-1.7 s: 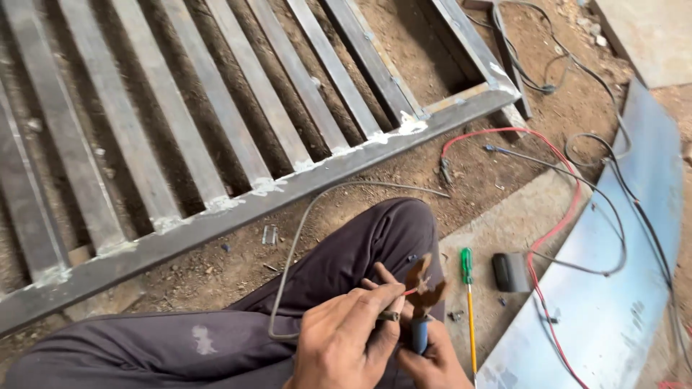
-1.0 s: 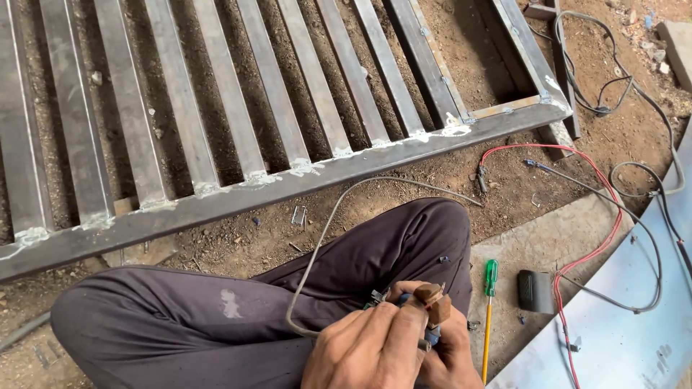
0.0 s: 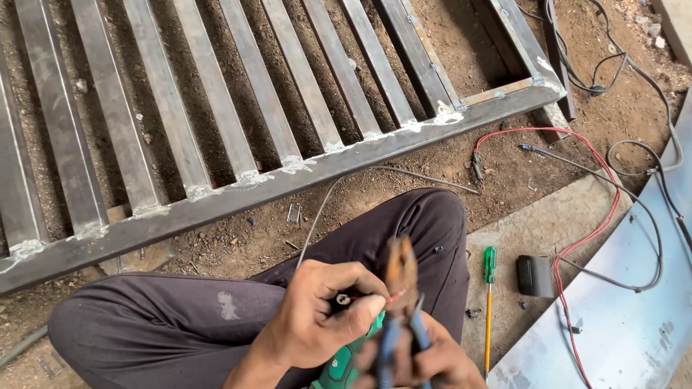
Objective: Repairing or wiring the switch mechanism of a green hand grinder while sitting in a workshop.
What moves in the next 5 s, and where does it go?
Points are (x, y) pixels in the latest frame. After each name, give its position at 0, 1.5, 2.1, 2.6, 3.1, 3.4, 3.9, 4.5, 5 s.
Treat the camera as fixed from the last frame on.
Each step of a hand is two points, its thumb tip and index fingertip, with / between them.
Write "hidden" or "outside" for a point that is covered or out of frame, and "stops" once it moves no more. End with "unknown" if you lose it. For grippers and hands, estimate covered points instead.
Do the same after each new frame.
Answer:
blue-handled pliers: (402, 308) (405, 310) (407, 311) (409, 306) (526, 261) (448, 312) (445, 329) stops
grey power cord: (319, 214) (307, 222) (311, 223) (307, 227) (307, 217) (323, 250) (359, 220) (361, 221) (346, 231)
left hand: (380, 299)/(376, 299) (392, 311)/(381, 310) (379, 303)/(386, 310) (388, 307)/(390, 306) (353, 296)/(356, 298) (379, 305)/(380, 298) (401, 315)/(400, 304) (387, 315)/(386, 304) (394, 328)/(394, 308)
right hand: (415, 371)/(400, 357) (387, 329)/(389, 321) (399, 377)/(383, 365) (397, 351)/(390, 340) (493, 295)/(493, 281) (440, 326)/(445, 313) (468, 328)/(467, 309) (457, 338)/(462, 330) (451, 323)/(461, 324)

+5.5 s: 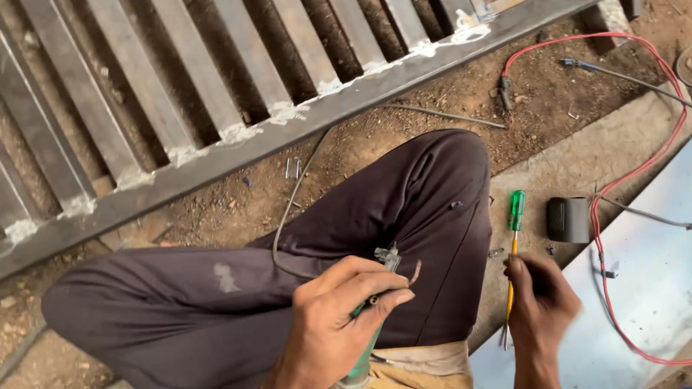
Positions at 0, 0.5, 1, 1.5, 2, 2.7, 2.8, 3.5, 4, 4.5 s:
grey power cord: (293, 197) (256, 218) (247, 224) (251, 218) (246, 225) (264, 216) (262, 209) (263, 209) (258, 213) (263, 211)
left hand: (403, 293)/(397, 277) (382, 333)/(375, 306) (361, 335)/(367, 318) (356, 322)/(344, 304) (342, 335)/(341, 314) (368, 316)/(366, 290) (366, 304)/(367, 280) (380, 297)/(381, 281) (367, 301)/(370, 288) (364, 290)/(370, 271)
right hand: (512, 263)/(513, 260) (407, 321)/(406, 302) (391, 322)/(409, 293) (380, 312)/(398, 298) (408, 316)/(400, 280) (395, 297)/(393, 280) (402, 299)/(399, 272) (421, 286)/(424, 284) (404, 291)/(406, 277) (400, 285)/(407, 261)

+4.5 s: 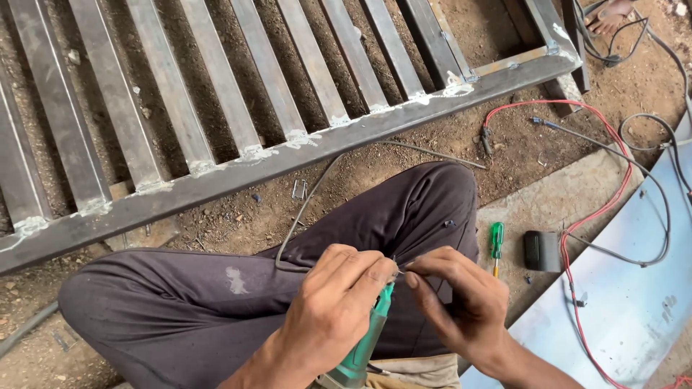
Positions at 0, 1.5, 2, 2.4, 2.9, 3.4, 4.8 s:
grey power cord: (302, 209) (296, 212) (292, 215) (285, 219) (282, 222) (282, 219) (287, 219)
left hand: (381, 282)/(390, 261) (384, 287)/(394, 269) (397, 292)/(401, 270) (399, 284)/(402, 270) (375, 284)/(378, 267) (376, 279)/(374, 266) (378, 292)/(374, 276)
right hand: (410, 280)/(416, 259) (404, 275)/(399, 275) (413, 280)/(409, 279) (407, 285)/(406, 278) (393, 273)/(393, 267) (397, 278)/(394, 263) (391, 288)/(387, 290)

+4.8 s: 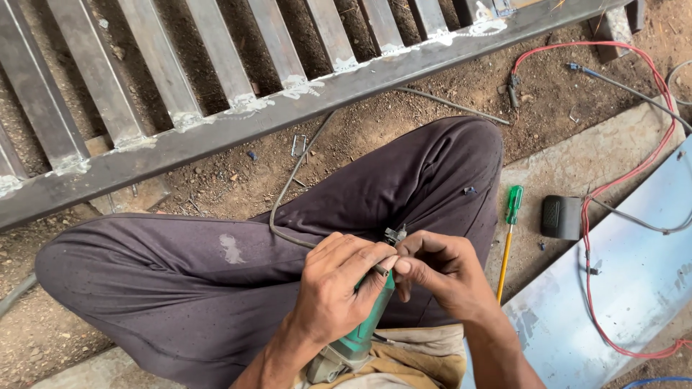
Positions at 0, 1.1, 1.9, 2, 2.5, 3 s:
green angle grinder: (364, 319) (364, 319) (364, 319) (364, 319) (364, 319) (387, 281)
grey power cord: (290, 179) (292, 182) (263, 189) (262, 188) (262, 186) (289, 180)
left hand: (392, 267)/(389, 249) (383, 269)/(383, 256) (374, 263)/(374, 251) stops
right hand: (406, 260)/(401, 260) (408, 274)/(412, 274) (410, 272)/(408, 263) (402, 272)/(404, 249) (418, 260)/(412, 255) (385, 288)/(387, 289)

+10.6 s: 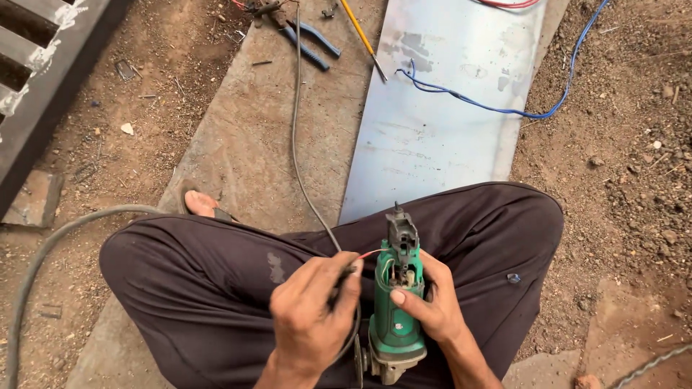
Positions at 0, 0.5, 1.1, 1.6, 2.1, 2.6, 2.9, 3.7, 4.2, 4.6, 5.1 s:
green angle grinder: (397, 306) (440, 314) (448, 304) (422, 310) (400, 296) (402, 292) (401, 289) (412, 288) (425, 278) (450, 264) (434, 286)
grey power cord: (298, 178) (306, 171) (300, 137) (320, 131) (333, 131) (333, 130) (342, 124) (341, 107) (355, 103) (372, 102) (374, 115)
left hand: (358, 266)/(352, 254) (328, 265)/(319, 250) (354, 246)/(348, 231) (376, 251)/(371, 234) (412, 233)/(414, 223) (415, 230)/(414, 222) (423, 226)/(422, 216) (457, 246)/(448, 236) (459, 242)/(451, 232) (476, 232)/(479, 206) (462, 247)/(483, 222)
right hand: (396, 292)/(391, 261) (483, 315)/(428, 283) (512, 297)/(451, 283) (420, 289)/(431, 280) (394, 273)/(427, 277) (393, 271)/(428, 275) (391, 269)/(431, 274) (420, 296)/(449, 302) (464, 266)/(465, 265) (467, 270)/(470, 270) (482, 256)/(496, 249)

